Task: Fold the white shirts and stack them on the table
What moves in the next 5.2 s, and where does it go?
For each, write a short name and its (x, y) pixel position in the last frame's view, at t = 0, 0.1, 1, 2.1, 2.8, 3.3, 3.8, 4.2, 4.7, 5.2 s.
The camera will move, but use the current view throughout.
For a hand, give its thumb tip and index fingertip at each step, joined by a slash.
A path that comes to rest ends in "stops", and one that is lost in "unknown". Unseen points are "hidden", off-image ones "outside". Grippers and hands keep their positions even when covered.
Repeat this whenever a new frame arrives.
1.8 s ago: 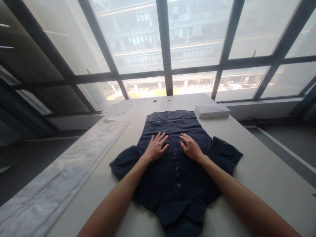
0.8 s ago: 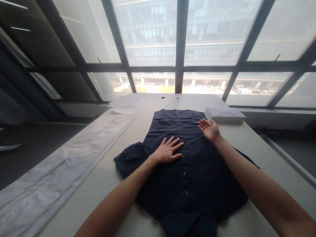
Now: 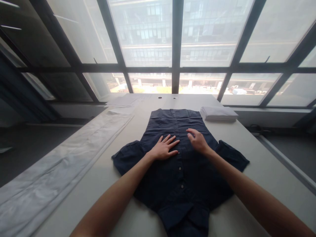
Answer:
right hand: (189, 134)/(186, 130) (181, 142)/(178, 135) (179, 145)/(177, 138) (179, 145)/(177, 137) (203, 170)/(198, 155) (192, 140)/(179, 143) (211, 124)/(207, 121) (183, 118)/(175, 120) (197, 115)/(191, 114) (182, 126)/(177, 128)

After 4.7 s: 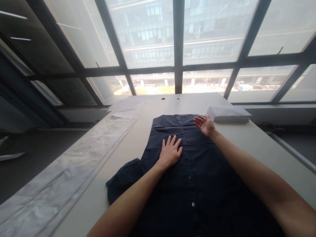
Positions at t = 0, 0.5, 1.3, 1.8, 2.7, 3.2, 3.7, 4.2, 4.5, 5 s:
left hand: (182, 147)/(181, 139) (176, 138)/(179, 135) (166, 116)/(171, 117) (171, 118)/(173, 116) (179, 122)/(181, 124) (174, 109)/(176, 106) (157, 166)/(166, 157) (163, 186)/(168, 168) (164, 183)/(168, 166) (165, 161)/(167, 148)
right hand: (205, 116)/(199, 115) (190, 129)/(184, 132) (191, 128)/(185, 132) (192, 127)/(185, 132) (198, 108)/(190, 112) (191, 113)/(185, 118) (209, 141)/(210, 129) (216, 179)/(215, 161) (213, 177)/(212, 161) (206, 156)/(206, 144)

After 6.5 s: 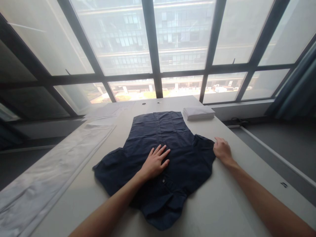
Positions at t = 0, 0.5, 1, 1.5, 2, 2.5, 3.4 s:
right hand: (215, 142)/(214, 138) (210, 142)/(211, 142) (201, 145)/(195, 142) (190, 155)/(188, 145) (190, 155)/(186, 147) (199, 143)/(197, 138) (201, 140)/(199, 135)

